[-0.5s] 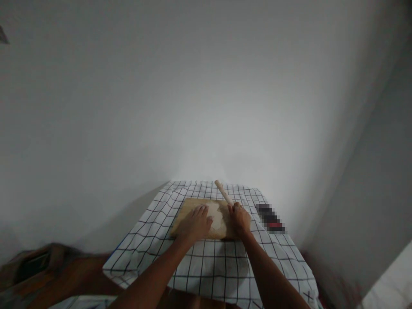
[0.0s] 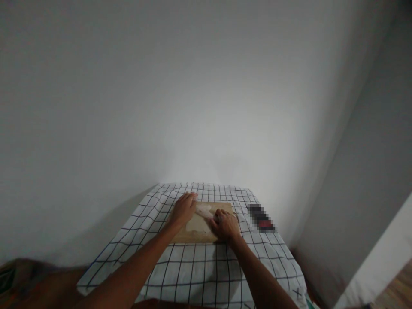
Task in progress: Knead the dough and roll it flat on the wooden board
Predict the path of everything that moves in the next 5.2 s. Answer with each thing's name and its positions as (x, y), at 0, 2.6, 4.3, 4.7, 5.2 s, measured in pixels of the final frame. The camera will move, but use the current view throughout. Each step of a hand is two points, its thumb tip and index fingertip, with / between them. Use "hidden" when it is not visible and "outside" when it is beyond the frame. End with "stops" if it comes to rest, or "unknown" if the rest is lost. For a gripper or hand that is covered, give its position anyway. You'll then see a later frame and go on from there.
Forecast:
wooden rolling pin: (205, 215) (205, 214) (214, 207) (211, 208) (199, 218)
left hand: (194, 200)/(197, 196) (197, 207)/(202, 203) (211, 197)/(211, 193) (203, 201)/(206, 200) (186, 218)/(192, 211)
right hand: (210, 219)/(216, 218) (214, 216)/(215, 219) (224, 201)/(224, 205) (218, 207)/(218, 209) (211, 217)/(212, 222)

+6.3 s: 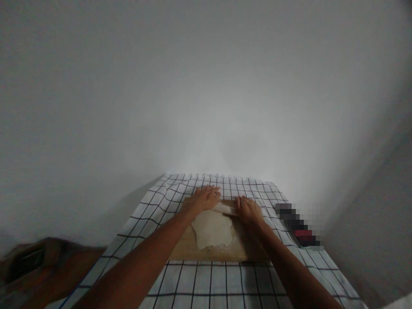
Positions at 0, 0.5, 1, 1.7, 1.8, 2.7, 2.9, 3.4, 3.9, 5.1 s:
wooden rolling pin: (226, 209) (224, 207) (219, 222) (212, 244) (213, 243) (225, 209) (227, 211) (222, 229) (212, 254) (226, 208)
left hand: (218, 195)/(219, 190) (216, 196)/(217, 188) (211, 213)/(213, 203) (191, 239)/(198, 227) (198, 225)/(204, 208) (218, 186)/(215, 192) (217, 191)/(214, 193) (211, 220)/(214, 212) (192, 260)/(201, 235) (218, 191)/(215, 194)
right hand: (237, 200)/(235, 203) (236, 202)/(235, 202) (230, 227)/(228, 220) (224, 256)/(223, 241) (223, 254)/(223, 239) (238, 196)/(238, 202) (239, 202)/(237, 202) (236, 232)/(233, 232) (224, 268)/(225, 249) (238, 199)/(238, 200)

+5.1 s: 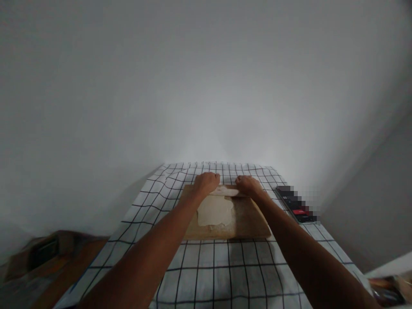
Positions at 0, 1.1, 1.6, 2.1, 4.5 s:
wooden rolling pin: (226, 192) (228, 207) (228, 194) (223, 195) (243, 167)
flat sheet of dough: (216, 211) (216, 211) (216, 211) (216, 211) (225, 202)
left hand: (217, 176)/(214, 180) (220, 214)/(220, 199) (221, 181)/(218, 175) (201, 165)/(209, 167) (220, 195)/(221, 196)
right hand: (237, 183)/(238, 184) (241, 201)/(239, 201) (237, 187)/(237, 189) (229, 199)/(231, 191) (236, 179)/(239, 180)

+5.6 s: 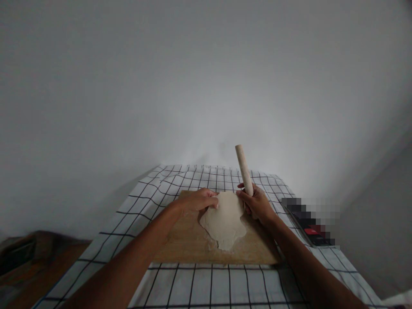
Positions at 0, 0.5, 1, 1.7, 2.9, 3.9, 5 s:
flat sheet of dough: (225, 220) (225, 218) (223, 213) (225, 210) (224, 211) (226, 214) (227, 215)
left hand: (218, 206)/(220, 207) (222, 198)/(222, 201) unknown

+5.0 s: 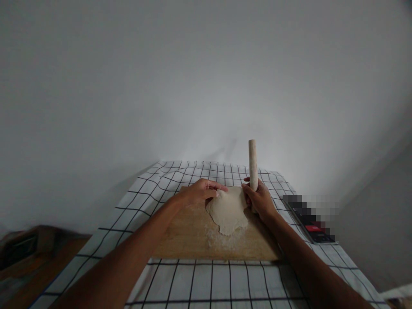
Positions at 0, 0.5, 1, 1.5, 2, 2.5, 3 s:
wooden rolling pin: (254, 170) (253, 170) (253, 170) (235, 176) (227, 198) stops
left hand: (220, 196)/(228, 191) (220, 196)/(228, 191) (222, 196)/(228, 192) (207, 170)/(210, 168) (220, 188)/(224, 179) (216, 184)/(215, 178) (211, 194)/(207, 184)
right hand: (244, 184)/(246, 181) (244, 184)/(246, 181) (244, 184)/(246, 181) (239, 191)/(241, 192) (237, 191)/(234, 190) (242, 190)/(240, 184) (242, 199)/(241, 199)

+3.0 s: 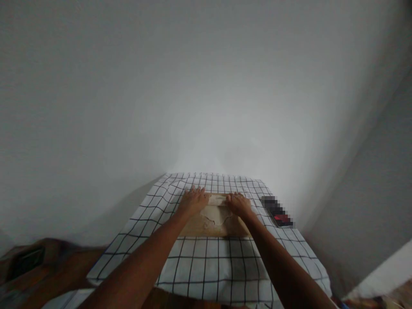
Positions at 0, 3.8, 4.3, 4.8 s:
right hand: (229, 199)/(229, 200) (230, 185)/(231, 190) unknown

